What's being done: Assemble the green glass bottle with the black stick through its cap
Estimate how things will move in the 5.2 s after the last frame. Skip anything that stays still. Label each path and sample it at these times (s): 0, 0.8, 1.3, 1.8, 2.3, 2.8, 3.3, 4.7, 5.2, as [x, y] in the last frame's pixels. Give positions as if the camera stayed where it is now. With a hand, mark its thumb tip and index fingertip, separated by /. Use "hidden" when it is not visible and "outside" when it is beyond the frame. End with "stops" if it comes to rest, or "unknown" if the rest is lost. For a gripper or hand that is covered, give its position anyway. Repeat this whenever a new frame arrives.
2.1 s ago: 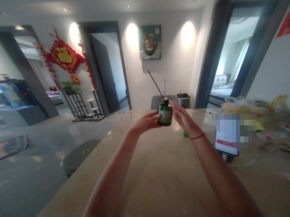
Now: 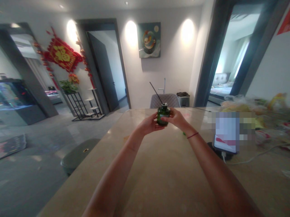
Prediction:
green glass bottle: [163, 116] [159, 130] [159, 132] [159, 132] [157, 130] [149, 125] [146, 123] [142, 124] [142, 124]
thin black stick: [156, 93] [152, 114] [152, 116] [152, 116] [151, 115] [144, 112] [141, 110] [137, 112] [137, 111]
left hand: [159, 112]/[163, 116] [155, 122]/[155, 120] [156, 122]/[156, 123] [155, 137]/[155, 133] [146, 148]/[149, 143] [136, 146]/[138, 138] [135, 147]/[136, 140] [133, 145]/[137, 141] [134, 143]/[137, 141]
right hand: [161, 119]/[163, 111] [158, 134]/[160, 126] [158, 135]/[159, 125] [161, 141]/[160, 131] [158, 138]/[159, 132] [151, 133]/[151, 127] [148, 131]/[148, 126] [146, 130]/[148, 126] [142, 130]/[147, 125]

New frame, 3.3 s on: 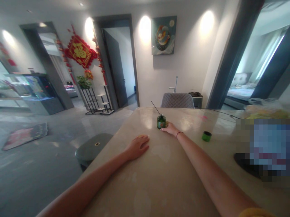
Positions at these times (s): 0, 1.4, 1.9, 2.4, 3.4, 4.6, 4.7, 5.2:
thin black stick: [156, 108] [151, 109] [151, 109] [150, 108] [150, 108] [150, 110] [150, 109] [168, 99]
left hand: [149, 147]/[150, 140] [147, 144]/[150, 140] [148, 143]/[150, 140] [148, 143]/[150, 140] [154, 140]/[153, 145] [154, 143]/[151, 146] stops
right hand: [161, 130]/[161, 125] [159, 130]/[161, 125] [155, 129]/[160, 124] [160, 133]/[164, 122] [165, 120]/[163, 118] [154, 115]/[153, 115] [154, 115]/[153, 116] [164, 102]/[163, 102]

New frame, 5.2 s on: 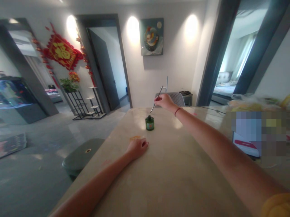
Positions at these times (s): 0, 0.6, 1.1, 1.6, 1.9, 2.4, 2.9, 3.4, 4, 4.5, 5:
green glass bottle: [150, 124] [150, 124] [150, 124] [150, 124] [150, 124] [154, 129] [160, 131] [160, 131] [167, 122] [166, 124] [165, 124]
thin black stick: [157, 99] [179, 134] [182, 139] [182, 139] [182, 139] [182, 139] [182, 139] [182, 139] [182, 139] [179, 129] [179, 127]
green bottle cap: [197, 131] [197, 131] [195, 132] [154, 110] [150, 114] [153, 118] [160, 121] [159, 121] [167, 115] stops
left hand: [148, 143]/[144, 148] [147, 143]/[144, 148] [147, 143]/[144, 147] [148, 143]/[145, 148] [147, 144]/[145, 148] [152, 139]/[147, 134] [163, 138]/[156, 132] [163, 138]/[157, 132] [171, 129]/[165, 125] [168, 130]/[164, 126] [167, 130]/[161, 126]
right hand: [155, 103]/[154, 102] [179, 133]/[177, 136] [193, 134]/[192, 131] [151, 115]/[153, 113] [146, 118]/[150, 116] [151, 123]/[154, 121] [164, 123]/[161, 126] [169, 118]/[171, 128] [180, 129]/[180, 126] [178, 130]/[177, 131] [175, 122]/[177, 128]

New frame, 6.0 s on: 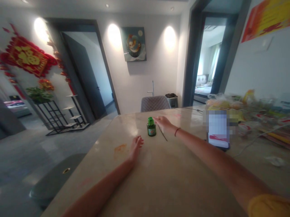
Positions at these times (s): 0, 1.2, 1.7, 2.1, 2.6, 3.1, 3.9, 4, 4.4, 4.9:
green glass bottle: [151, 130] [151, 130] [149, 130] [143, 133] [142, 135] [141, 135] [141, 136] [142, 136] [142, 136] [144, 135]
left hand: [140, 137]/[142, 137] [156, 134]/[144, 126] [157, 129]/[152, 122] [152, 134]/[149, 128] [150, 138]/[147, 132] [149, 138]/[146, 133] [149, 138]/[147, 133] [150, 138]/[147, 133] [150, 139]/[147, 133] [153, 133]/[150, 130]
right hand: [152, 118]/[155, 125] [145, 122]/[151, 121] [142, 119]/[150, 119] [142, 118]/[152, 124] [143, 121]/[147, 124] [147, 121]/[146, 114] [145, 121]/[145, 121] [145, 121]/[144, 118] [146, 121]/[145, 118] [147, 118]/[146, 118]

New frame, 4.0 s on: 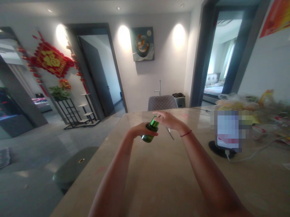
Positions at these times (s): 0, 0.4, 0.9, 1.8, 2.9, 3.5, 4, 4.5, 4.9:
green glass bottle: [150, 133] [150, 133] [152, 131] [153, 127] [148, 130] stops
green bottle cap: [155, 121] [155, 121] [156, 118] [157, 115] [157, 120] stops
left hand: [157, 135]/[154, 130] [158, 135]/[155, 130] [161, 130]/[158, 128] [161, 128]/[158, 121] [157, 134]/[153, 127] stops
right hand: [154, 118]/[152, 116] [155, 118]/[153, 116] [156, 116]/[154, 116] [154, 112]/[154, 112] [156, 124]/[153, 120] [155, 124]/[155, 118] [153, 119]/[155, 116] [154, 123]/[153, 115] [155, 123]/[153, 114]

